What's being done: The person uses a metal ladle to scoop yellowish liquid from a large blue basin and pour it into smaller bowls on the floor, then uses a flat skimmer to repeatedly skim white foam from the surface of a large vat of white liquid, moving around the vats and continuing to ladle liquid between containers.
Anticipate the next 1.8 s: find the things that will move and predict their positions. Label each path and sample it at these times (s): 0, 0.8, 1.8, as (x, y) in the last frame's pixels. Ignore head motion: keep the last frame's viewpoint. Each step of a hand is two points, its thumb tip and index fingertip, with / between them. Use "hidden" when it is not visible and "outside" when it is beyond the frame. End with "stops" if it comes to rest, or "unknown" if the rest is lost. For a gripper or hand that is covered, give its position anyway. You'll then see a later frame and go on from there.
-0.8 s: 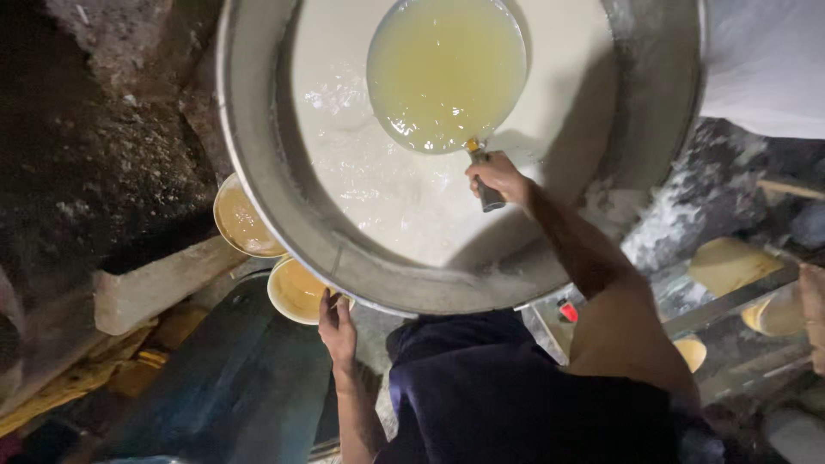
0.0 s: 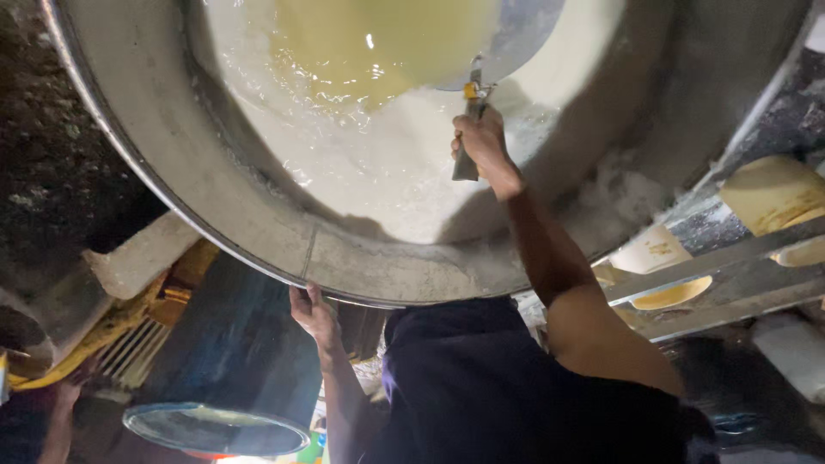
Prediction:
large metal ladle with dark handle: (480, 28) outside (186, 378)
left hand: (310, 279)/(304, 269) (290, 287)/(277, 277) (307, 416)/(314, 423)
right hand: (456, 119)/(464, 116) (610, 146)/(659, 127) (230, 375)/(221, 367)

